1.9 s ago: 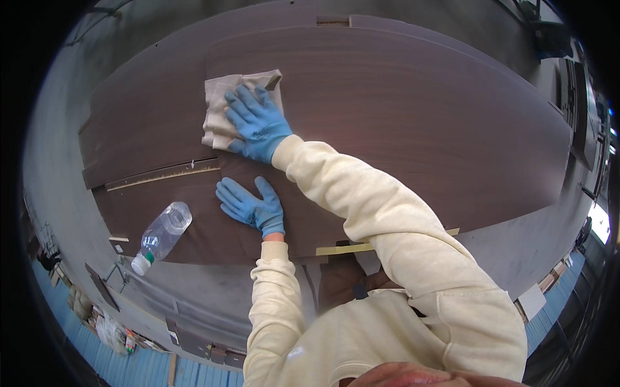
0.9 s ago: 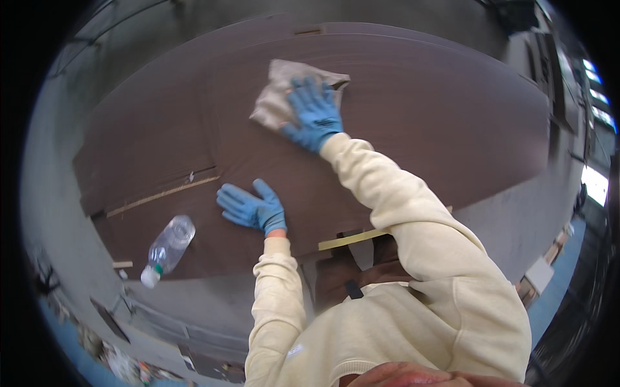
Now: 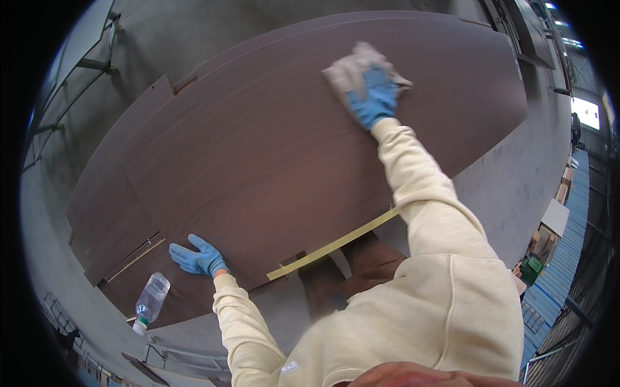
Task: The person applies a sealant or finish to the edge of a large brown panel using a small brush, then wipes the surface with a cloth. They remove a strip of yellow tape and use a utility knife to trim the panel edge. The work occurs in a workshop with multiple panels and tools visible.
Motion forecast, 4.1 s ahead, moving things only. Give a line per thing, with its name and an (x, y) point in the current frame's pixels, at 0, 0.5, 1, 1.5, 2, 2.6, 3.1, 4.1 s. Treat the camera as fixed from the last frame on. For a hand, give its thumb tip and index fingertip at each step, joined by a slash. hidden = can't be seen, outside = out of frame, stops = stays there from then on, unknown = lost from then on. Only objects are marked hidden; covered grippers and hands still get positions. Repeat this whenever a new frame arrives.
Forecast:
beige wiping cloth: (363, 79) (298, 60) (455, 122) (192, 189) (205, 279) (225, 291) (218, 234) (345, 153)
clear plastic bottle with white cap: (151, 301) (151, 301) (151, 301) (151, 301) (151, 302) (145, 301) (237, 308) (210, 284)
left hand: (190, 235)/(172, 244) (185, 240)/(169, 248) (191, 236)/(173, 245) (189, 265)/(174, 270) (161, 292)/(147, 303) (156, 291)/(142, 291) (244, 307)/(246, 288) (230, 294)/(206, 266)
right hand: (346, 91)/(363, 68) (289, 81)/(294, 48) (447, 113)/(460, 117) (197, 209)/(195, 178) (218, 298)/(203, 282) (230, 291)/(220, 284) (246, 216)/(227, 216) (336, 165)/(338, 144)

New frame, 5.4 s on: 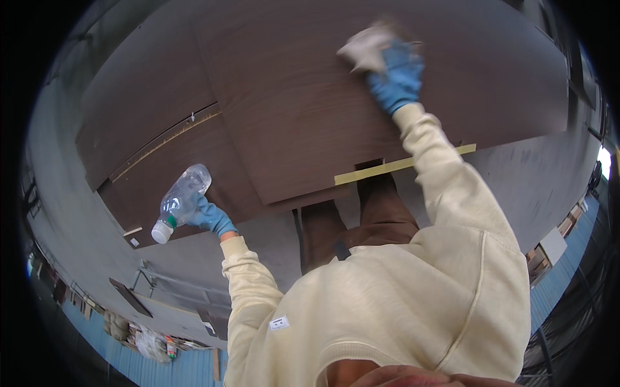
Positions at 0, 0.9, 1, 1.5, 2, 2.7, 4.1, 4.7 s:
beige wiping cloth: (376, 48) (512, 110) (511, 106) (506, 113) stops
left hand: (194, 193)/(179, 198) (342, 139)/(312, 136) (344, 159)/(339, 159) (283, 164)/(275, 170) (296, 160)/(283, 161) stops
right hand: (370, 73)/(385, 51) (494, 109)/(508, 106) (496, 103)/(511, 101) (364, 180)/(363, 169) (361, 168)/(362, 161) (360, 166)/(360, 163) (357, 170)/(360, 168) (359, 171)/(361, 163)

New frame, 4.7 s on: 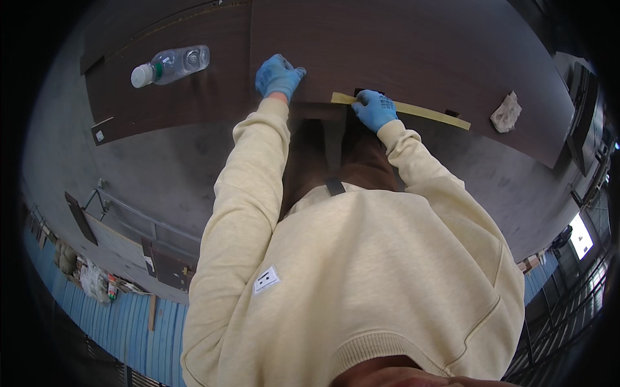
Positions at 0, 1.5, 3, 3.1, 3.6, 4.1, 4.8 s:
strip of yellow masking tape: (407, 108) (418, 111) (414, 111) (416, 111) (440, 123) (487, 150) (488, 155)
left hand: (302, 71)/(290, 70) (302, 71)/(288, 70) (286, 71)/(272, 70) (289, 73)/(272, 70) (359, 93)/(343, 81) (429, 125)/(426, 129) (458, 121)/(466, 123)
right hand: (357, 103)/(360, 98) (381, 118)/(389, 120) (453, 133)/(451, 137) (459, 136)/(457, 139) (489, 158)/(484, 159) (529, 181)/(525, 181) (536, 197)/(533, 193)

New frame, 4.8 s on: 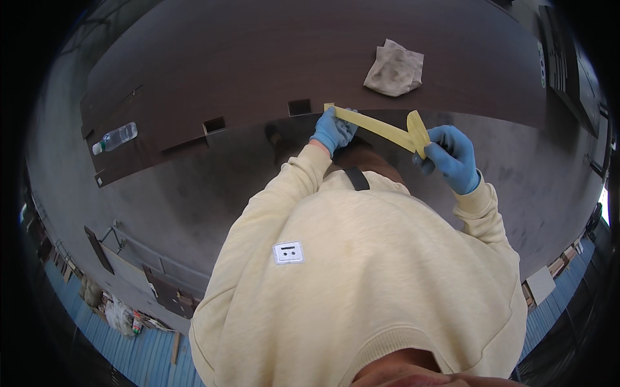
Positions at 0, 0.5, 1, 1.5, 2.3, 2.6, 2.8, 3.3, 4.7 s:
strip of yellow masking tape: (383, 130) (451, 132) (394, 128) (422, 130) (377, 138) (367, 118) (365, 111) (378, 110) (382, 89)
left hand: (329, 108)/(347, 106) (371, 98)/(380, 94) (405, 100)/(407, 70) (298, 63)/(305, 47) (264, 20)/(262, 1) (334, 46)/(337, 20) (351, 67)/(368, 36) (374, 88)/(391, 52) (351, 45)/(363, 61)
right hand: (428, 147)/(421, 143) (521, 153)/(512, 150) (442, 111)/(432, 107) (526, 207)/(521, 187) (443, 265)/(453, 264) (397, 176)/(382, 152) (380, 132)/(369, 110) (392, 127)/(378, 103) (400, 77)/(389, 79)

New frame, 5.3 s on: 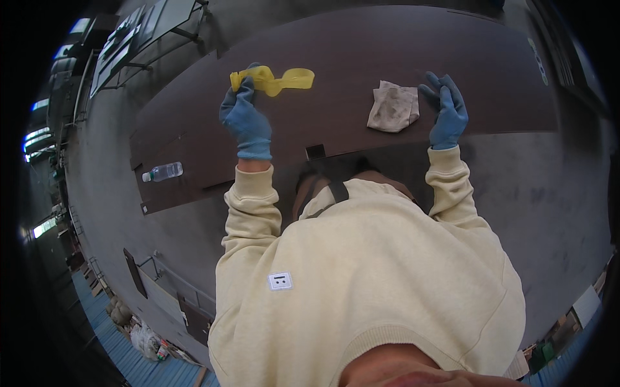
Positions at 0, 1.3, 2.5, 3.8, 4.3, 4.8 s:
strip of yellow masking tape: (271, 82) (224, 73) (262, 109) (283, 114) (262, 138) (314, 150)
left hand: (248, 77)/(250, 69) (168, 85)/(174, 72) (227, 111)/(244, 92) (183, 136)/(192, 124) (198, 106)/(206, 95) (289, 128)/(302, 116)
right hand: (445, 87)/(443, 75) (390, 146)/(392, 144) (305, 92)/(303, 93) (401, 100)/(390, 99) (357, 176)/(347, 169) (304, 117)/(301, 109)

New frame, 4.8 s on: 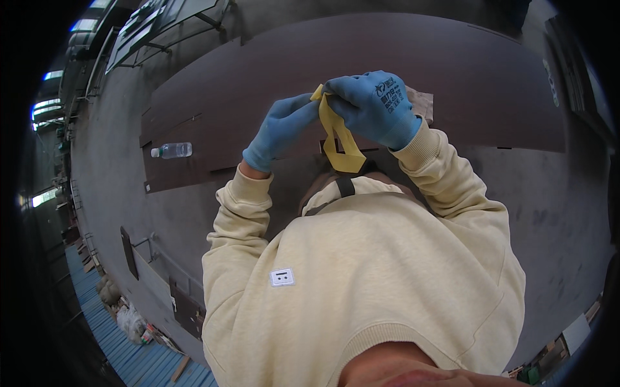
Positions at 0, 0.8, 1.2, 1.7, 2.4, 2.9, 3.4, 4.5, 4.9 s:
strip of yellow masking tape: (336, 132) (285, 124) (273, 105) (278, 94) (287, 115) (287, 112) (282, 106) (278, 88) (278, 98)
left hand: (314, 107)/(327, 99) (281, 112)/(294, 117) (255, 86)/(282, 80) (260, 92)/(259, 77) (285, 119)/(292, 113) (266, 111)/(287, 110) (262, 100)/(287, 101) (271, 99)/(288, 92) (271, 99)/(292, 92)
right hand: (332, 97)/(329, 90) (425, 45)/(433, 34) (295, 134)/(288, 132) (321, 106)/(310, 113) (291, 114)/(285, 106) (293, 105)/(291, 98) (293, 120)/(286, 101) (283, 99)/(279, 87) (280, 113)/(281, 106)

